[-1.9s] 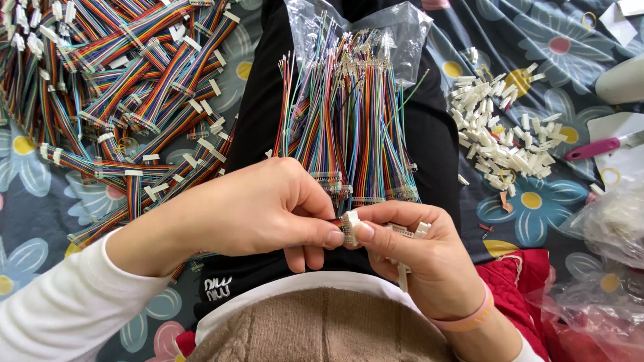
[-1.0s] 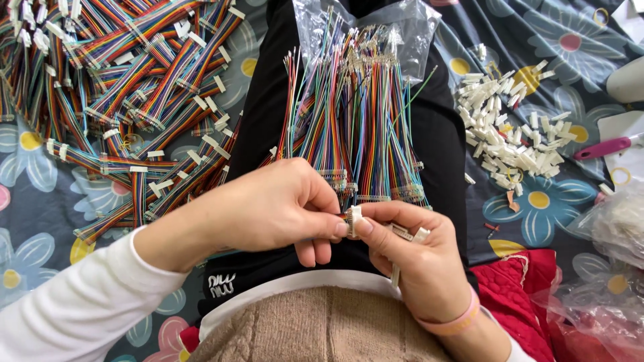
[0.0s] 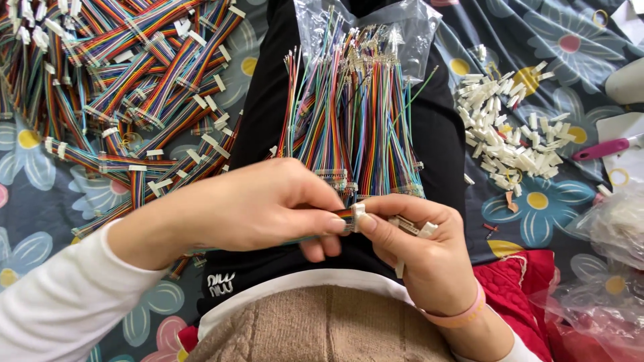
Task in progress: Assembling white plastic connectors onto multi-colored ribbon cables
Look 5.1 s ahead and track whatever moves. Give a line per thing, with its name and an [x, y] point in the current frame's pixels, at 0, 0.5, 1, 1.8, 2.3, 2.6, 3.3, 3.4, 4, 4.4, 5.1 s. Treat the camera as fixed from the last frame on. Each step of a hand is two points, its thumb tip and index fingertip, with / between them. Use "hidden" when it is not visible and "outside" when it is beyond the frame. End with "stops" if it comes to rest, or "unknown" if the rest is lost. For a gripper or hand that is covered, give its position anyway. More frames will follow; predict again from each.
rainbow ribbon cable: [277, 236] [276, 236] [279, 223] [216, 228] [202, 183] stops
rainbow ribbon cable: hidden hidden hidden hidden hidden [315, 166] [339, 157] [349, 162] [388, 158] [349, 167] [323, 245]
white plastic connector: [358, 216] [349, 217] [355, 208] [284, 173] [203, 144] stops
handful of white plastic connectors: [409, 237] [397, 236] [400, 234] [408, 239] [397, 239] [371, 250] [394, 277] [395, 279] [404, 246] [398, 254] [437, 224]
left hand: [332, 229]/[338, 250] [326, 227]/[316, 253] [333, 223]/[321, 244] [262, 190]/[279, 203] [293, 185]/[285, 180] [335, 234]/[329, 225] [343, 215]/[355, 218] [346, 216]/[346, 218] [368, 230]/[389, 213] [358, 187]/[377, 191] [378, 208]/[388, 223]
right hand: [369, 225]/[360, 212] [356, 225]/[348, 214] [365, 215]/[356, 204] [368, 218]/[357, 204] [372, 198]/[352, 199] [341, 205]/[341, 239] [378, 234]/[331, 246] [370, 241]/[353, 268] [362, 248]/[367, 262] [357, 266]/[350, 274] [406, 180]/[388, 180]

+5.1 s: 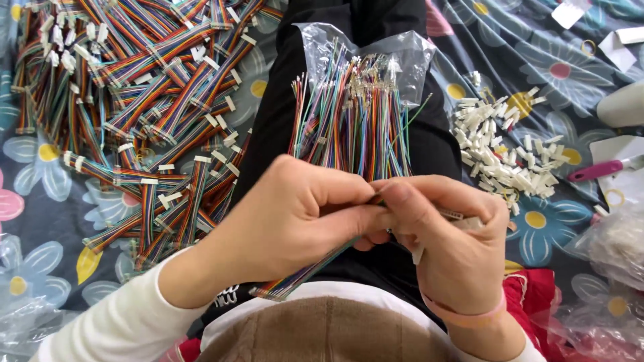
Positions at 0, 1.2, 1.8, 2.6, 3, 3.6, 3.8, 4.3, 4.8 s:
rainbow ribbon cable: [322, 253] [321, 256] [334, 253] [303, 245] [296, 251] [285, 251] [283, 250] [284, 245] [281, 240]
white plastic connector: hidden hidden [363, 206] [369, 223] [360, 234] [367, 244] [366, 244] [360, 236] [357, 229]
handful of white plastic connectors: [433, 233] [404, 237] [395, 247] [416, 249] [408, 246] [417, 250] [416, 251] [413, 244] [407, 233]
left hand: [375, 218]/[385, 232] [371, 245]/[381, 257] [371, 237]/[382, 251] [354, 243]/[356, 262] [352, 257]/[350, 277] [342, 255]/[336, 272] [341, 253]/[333, 271] [338, 250]/[328, 267] [340, 240]/[336, 259]
right hand: [402, 190]/[385, 191] [394, 198]/[378, 182] [381, 206]/[356, 194] [386, 225]/[370, 214] [375, 246]/[361, 234] [383, 248]/[370, 238] [382, 247]/[367, 237] [375, 241]/[364, 230] [369, 237]/[361, 226]

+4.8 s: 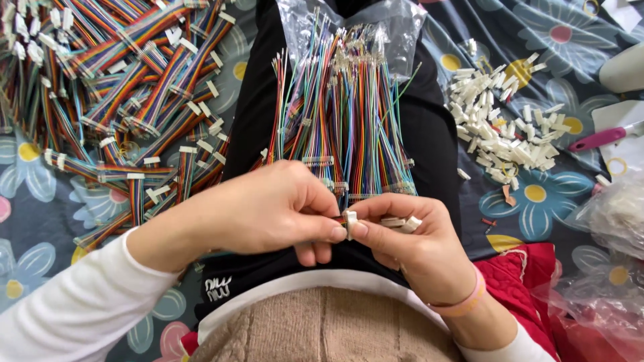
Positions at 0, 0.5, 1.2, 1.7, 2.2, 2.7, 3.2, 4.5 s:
rainbow ribbon cable: [270, 239] [270, 242] [272, 230] [228, 214] [182, 197] stops
rainbow ribbon cable: hidden hidden hidden [294, 185] [331, 144] [299, 166] [305, 245] [298, 257]
handful of white plastic connectors: [401, 226] [395, 231] [391, 228] [394, 240] [382, 241] [366, 255] [406, 237] [400, 242]
left hand: [333, 236]/[330, 255] [324, 235]/[309, 258] [327, 228]/[317, 251] [281, 220]/[255, 219] [324, 239]/[353, 203] [288, 114]/[316, 115] [349, 221]/[346, 240] [347, 235]/[341, 253]
right hand: [363, 231]/[354, 221] [351, 234]/[345, 223] [353, 222]/[344, 210] [402, 178]/[347, 205] [340, 240]/[330, 254] [325, 260]/[308, 259] [387, 187]/[353, 184] [383, 192]/[354, 203]

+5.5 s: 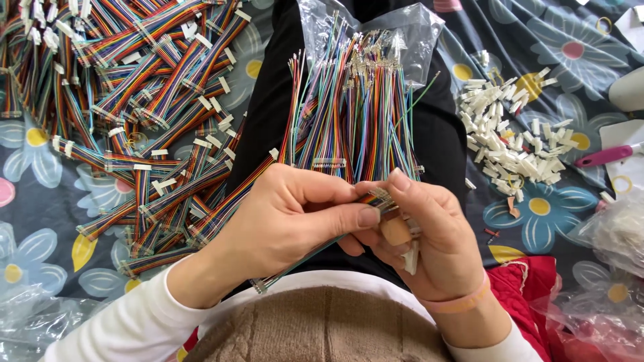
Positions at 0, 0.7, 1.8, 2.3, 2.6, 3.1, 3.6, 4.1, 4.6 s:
rainbow ribbon cable: [317, 244] [302, 242] [304, 246] [292, 241] [284, 238] [286, 247] [283, 245] [275, 257] [275, 253]
white plastic connector: hidden hidden hidden [387, 200] [381, 199] [358, 225] [353, 228] [357, 247] [355, 248]
handful of white plastic connectors: [409, 246] [405, 250] [398, 231] [400, 233] [396, 236] [391, 249] [387, 252] [396, 250] [400, 249]
left hand: [367, 219]/[373, 224] [355, 212]/[362, 230] [358, 239]/[367, 250] [350, 236]/[359, 245] [341, 227]/[350, 240] [340, 250]/[351, 260] [334, 244]/[345, 254] [330, 260]/[327, 278] [331, 256]/[327, 275]
right hand: [406, 180]/[366, 194] [379, 204]/[346, 187] [410, 193]/[372, 164] [405, 201]/[365, 177] [390, 203]/[366, 177] [374, 216]/[343, 193] [359, 245]/[345, 228] [374, 251]/[355, 238] [372, 250]/[357, 239]

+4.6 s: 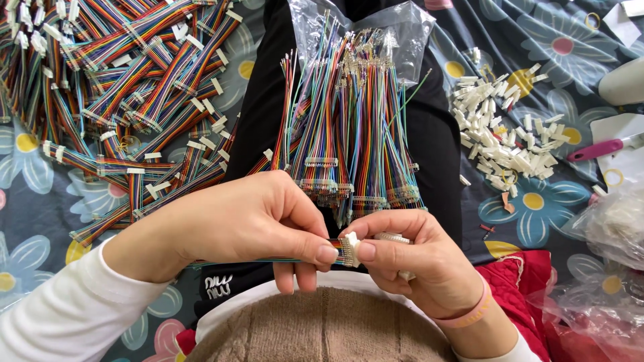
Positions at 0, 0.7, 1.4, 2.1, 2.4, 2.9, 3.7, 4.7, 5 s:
rainbow ribbon cable: [270, 257] [266, 245] [266, 245] [273, 237] [272, 236] [270, 239] [203, 234] [208, 242] [211, 246]
rainbow ribbon cable: hidden hidden hidden hidden hidden hidden hidden [341, 134] [323, 135]
white plastic connector: [350, 249] [344, 233] [341, 227] [348, 214] [345, 219] [338, 221] [287, 207] [212, 190] [187, 185]
handful of white plastic connectors: [394, 249] [390, 234] [383, 234] [386, 227] [385, 230] [379, 230] [379, 229] [379, 257] [380, 238]
left hand: [326, 259]/[322, 278] [322, 247]/[314, 266] [317, 241]/[305, 267] [329, 231]/[318, 252] [318, 227]/[312, 243] [315, 234]/[290, 242] [256, 221]/[259, 227] [299, 250]/[326, 186] [342, 229]/[364, 208]
right hand: [367, 252]/[352, 240] [357, 238]/[349, 226] [344, 235]/[339, 225] [354, 221]/[349, 213] [355, 226]/[349, 215] [351, 226]/[343, 215] [351, 220]/[340, 215] [343, 263]/[325, 263] [345, 233]/[346, 250]

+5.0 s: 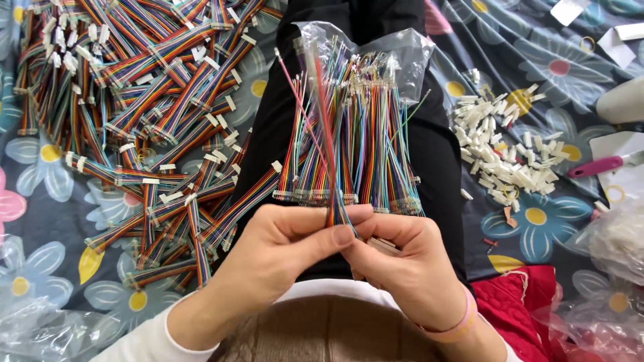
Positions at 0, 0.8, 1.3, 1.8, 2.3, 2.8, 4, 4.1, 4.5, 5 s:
rainbow ribbon cable: [327, 146] [297, 157] [314, 243] [303, 243] [305, 239] [299, 247] [277, 259] [275, 260] [276, 261] [272, 252]
handful of white plastic connectors: [382, 247] [375, 254] [415, 211] [404, 242] [400, 242] [398, 247] [400, 261] [407, 263] [406, 263] [400, 249]
left hand: [345, 238]/[366, 217] [282, 74]/[311, 78] [364, 216]/[367, 236] [358, 214]/[367, 220] [354, 214]/[365, 207] [349, 214]/[360, 218] [330, 262]/[335, 276] [328, 261]/[333, 272] [330, 260]/[329, 277] [331, 254]/[329, 268]
right hand: [348, 242]/[348, 259] [334, 262]/[318, 250] [383, 197]/[368, 195] [387, 189]/[368, 204] [383, 196]/[363, 193] [383, 193]/[356, 205] [371, 249]/[357, 242] [375, 247]/[359, 240] [370, 251]/[356, 242] [369, 244]/[353, 231]

